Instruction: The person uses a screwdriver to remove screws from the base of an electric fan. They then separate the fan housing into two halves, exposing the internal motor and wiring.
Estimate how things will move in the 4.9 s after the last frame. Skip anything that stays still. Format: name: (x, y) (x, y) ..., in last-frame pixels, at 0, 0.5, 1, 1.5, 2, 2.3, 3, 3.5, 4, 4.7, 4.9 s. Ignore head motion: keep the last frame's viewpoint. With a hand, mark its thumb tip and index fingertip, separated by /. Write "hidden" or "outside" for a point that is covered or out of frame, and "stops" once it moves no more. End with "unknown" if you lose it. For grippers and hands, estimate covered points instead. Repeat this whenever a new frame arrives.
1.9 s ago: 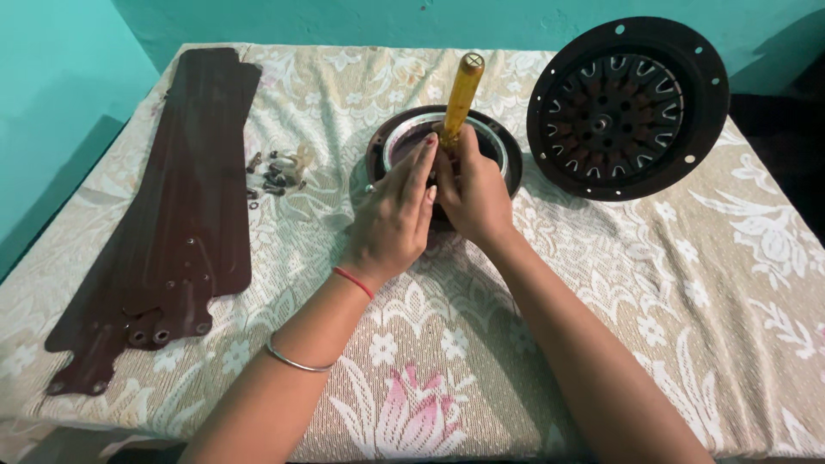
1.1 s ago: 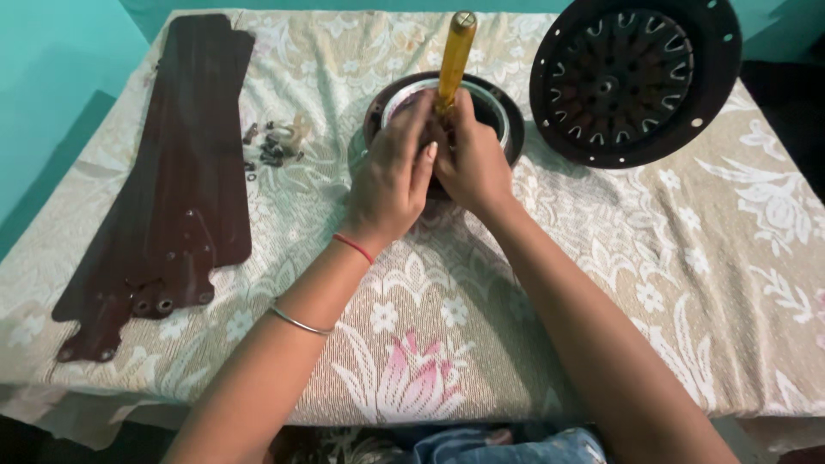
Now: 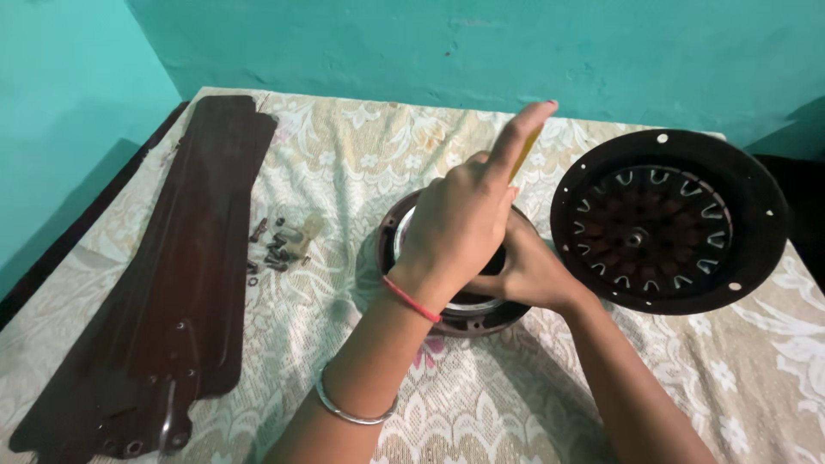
yellow-handled screwdriver: (514, 170) (507, 177) (494, 168) (494, 175) (493, 182) (493, 186) (478, 179) (475, 181) (484, 187) stops
left hand: (509, 184)/(530, 111) (512, 187)/(529, 117) (492, 182)/(498, 129) (495, 186)/(501, 127) (499, 189)/(515, 147) (488, 200)/(510, 131) (488, 193)/(494, 112) (484, 197)/(484, 123) (496, 194)/(498, 119) (485, 198)/(482, 132) (488, 195)/(490, 123)
right hand: (462, 284)/(469, 200) (454, 291)/(460, 217) (457, 282)/(460, 211) (457, 280)/(462, 210) (470, 277)/(464, 220) (460, 275)/(473, 212) (494, 248)/(498, 198) (527, 216)/(512, 190) (530, 213)/(504, 201) stops

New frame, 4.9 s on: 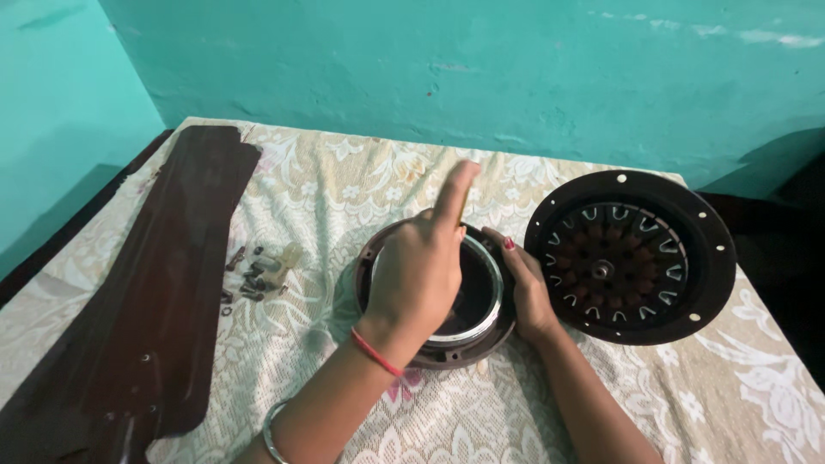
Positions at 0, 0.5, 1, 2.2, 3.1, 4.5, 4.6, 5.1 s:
yellow-handled screwdriver: (460, 219) (447, 213) (464, 230) (449, 220) (449, 213) (440, 209) (445, 196) (459, 216)
left hand: (465, 228)/(465, 161) (462, 223)/(458, 151) (477, 238)/(479, 171) (463, 233)/(462, 166) (474, 218)/(469, 141) (464, 211)/(449, 128) (469, 206)/(446, 135) (483, 220)/(454, 168)
right hand: (508, 243)/(481, 234) (512, 243)/(482, 233) (511, 246)/(481, 233) (516, 244)/(481, 234) (519, 241)/(482, 236) (520, 238)/(482, 236) (528, 235)/(484, 235) (543, 232)/(481, 233)

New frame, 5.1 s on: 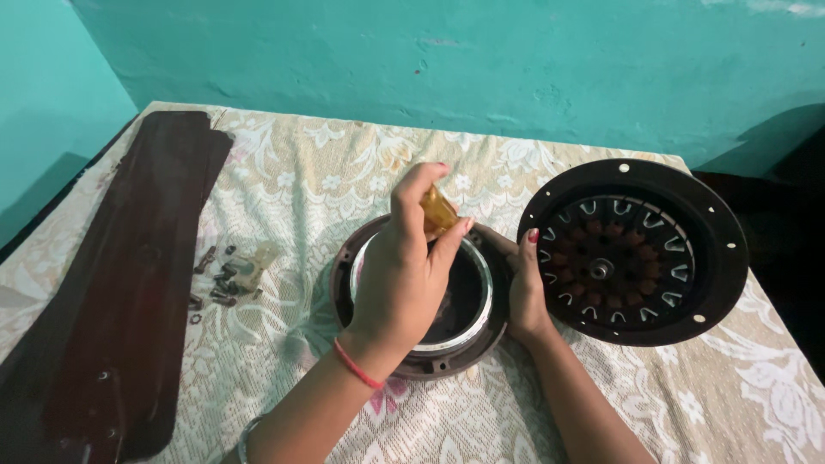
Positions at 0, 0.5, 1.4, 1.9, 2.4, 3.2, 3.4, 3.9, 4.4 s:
yellow-handled screwdriver: (441, 219) (467, 262) (464, 259) (355, 183) (349, 171) (351, 162) (334, 169) (306, 177) (444, 267)
left hand: (468, 222)/(433, 166) (473, 288)/(470, 209) (471, 288)/(469, 208) (375, 190)/(355, 116) (359, 180)/(343, 107) (353, 179)/(323, 102) (355, 166)/(321, 80) (359, 171)/(199, 8) (487, 280)/(479, 169)

